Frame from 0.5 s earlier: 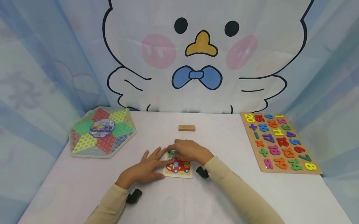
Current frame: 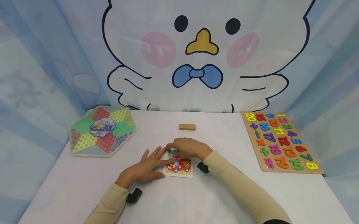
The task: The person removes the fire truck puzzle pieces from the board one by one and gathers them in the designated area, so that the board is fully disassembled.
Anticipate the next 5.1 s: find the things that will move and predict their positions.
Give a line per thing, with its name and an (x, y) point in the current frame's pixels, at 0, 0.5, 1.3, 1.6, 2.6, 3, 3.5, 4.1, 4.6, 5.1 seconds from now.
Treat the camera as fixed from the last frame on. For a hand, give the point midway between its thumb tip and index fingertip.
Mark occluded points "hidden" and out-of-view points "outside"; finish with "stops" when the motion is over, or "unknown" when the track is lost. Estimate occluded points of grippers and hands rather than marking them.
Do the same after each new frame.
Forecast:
blue and green corner puzzle piece: (172, 154) (172, 154) (172, 153) (172, 152) (183, 144) (198, 147) (198, 148) (198, 148) (199, 148) hidden
right hand: (172, 153) (172, 153) (172, 153) (172, 152) (182, 145) (199, 146) (198, 146) (198, 146) (198, 146) (181, 151)

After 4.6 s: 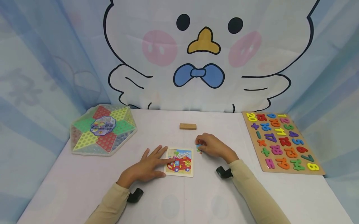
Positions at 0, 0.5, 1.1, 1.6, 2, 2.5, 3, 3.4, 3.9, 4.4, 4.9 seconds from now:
right hand: (198, 146) (181, 151) stops

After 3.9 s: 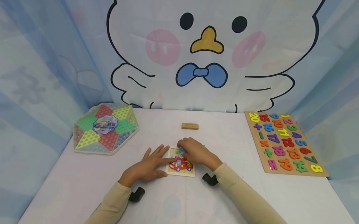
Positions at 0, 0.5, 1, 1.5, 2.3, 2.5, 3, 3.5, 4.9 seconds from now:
tree and sky edge puzzle piece: (181, 151) (181, 151) (181, 151) (181, 151) (182, 149) (185, 147) (210, 147) stops
right hand: (181, 151) (181, 152) (181, 152) (180, 151) (182, 148) (186, 147) (211, 146) stops

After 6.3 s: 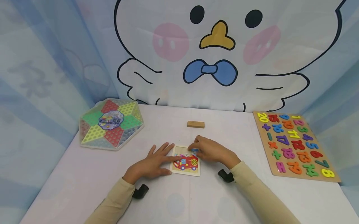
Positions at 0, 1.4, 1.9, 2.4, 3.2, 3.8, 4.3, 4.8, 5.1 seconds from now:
blue ladder corner puzzle piece with red tab: (195, 151) (195, 151) (195, 151) (195, 150) (203, 145) (228, 148) stops
right hand: (193, 152) (194, 152) (193, 151) (194, 151) (202, 145) (229, 147) stops

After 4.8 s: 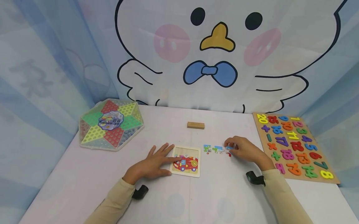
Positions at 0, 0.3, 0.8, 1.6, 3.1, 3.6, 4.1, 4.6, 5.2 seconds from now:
red truck cab puzzle piece: (177, 159) (177, 159) (177, 159) (177, 159) (177, 159) (177, 158) (177, 158) (183, 154) (208, 150)
right hand: (227, 149) (226, 149) (227, 148) (217, 142) (181, 155) (179, 157) (177, 157) (183, 152) (209, 148)

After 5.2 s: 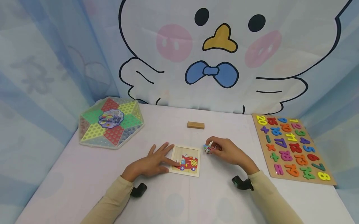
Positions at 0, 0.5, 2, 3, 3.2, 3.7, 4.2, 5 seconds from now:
red truck cab puzzle piece: (208, 150) (212, 158) (209, 157) (207, 160) hidden hidden hidden hidden
right hand: (209, 148) (211, 156) (209, 157) (203, 153) (193, 154) (185, 158) stops

